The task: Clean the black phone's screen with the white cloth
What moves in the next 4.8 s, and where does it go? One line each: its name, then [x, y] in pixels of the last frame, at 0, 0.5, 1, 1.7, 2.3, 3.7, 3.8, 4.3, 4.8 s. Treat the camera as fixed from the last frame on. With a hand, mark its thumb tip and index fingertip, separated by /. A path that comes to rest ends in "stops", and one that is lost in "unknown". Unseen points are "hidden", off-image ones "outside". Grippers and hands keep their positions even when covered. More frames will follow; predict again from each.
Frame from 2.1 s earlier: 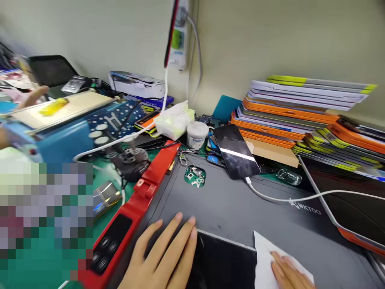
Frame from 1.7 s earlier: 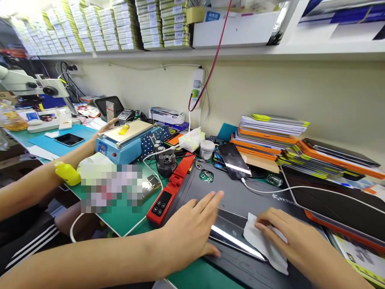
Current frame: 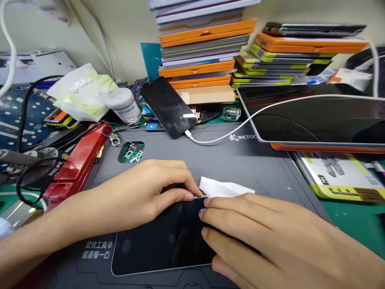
black phone with silver frame: [171, 237] [172, 236] [168, 237] [171, 238] [171, 234] [166, 243] [166, 243] [165, 243] [162, 244]
white cloth: [224, 189] [224, 189] [227, 191] [230, 194] stops
left hand: [194, 192]/[200, 199] [188, 190]/[194, 200] [188, 190]/[191, 196] [199, 236]/[194, 197] [197, 235]/[195, 195] [199, 227]/[194, 199] [195, 226]/[193, 200] [194, 221]/[197, 199] [193, 218]/[193, 205]

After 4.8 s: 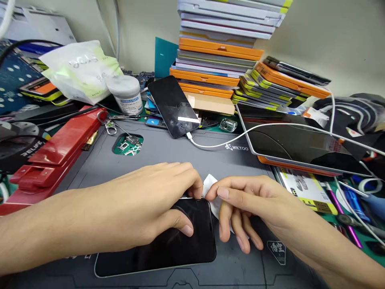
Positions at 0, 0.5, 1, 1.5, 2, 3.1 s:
white cloth: [214, 197] [214, 197] [214, 197] [219, 203] [212, 205] [189, 191]
clear screen protector: hidden [162, 230] [155, 163] [172, 175] [157, 165] [129, 167]
left hand: [190, 216]/[191, 204] [194, 216]/[187, 197] [178, 157]/[172, 153] [196, 190]/[198, 160] [161, 180]/[165, 160] [122, 257]/[110, 203]
right hand: [212, 185]/[204, 201] [218, 172]/[219, 192] [218, 179]/[219, 197] [218, 192]/[211, 190] [222, 204]/[212, 208] [180, 244]/[155, 222]

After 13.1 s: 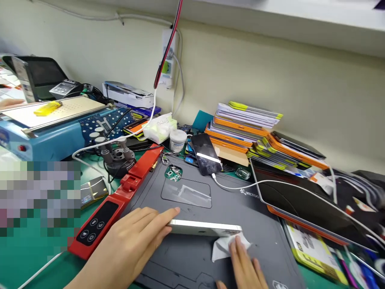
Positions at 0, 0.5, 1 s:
black phone with silver frame: [203, 229] [205, 238] [192, 237]
left hand: [164, 228]/[178, 211] [165, 237]/[180, 219] [164, 232]/[184, 215]

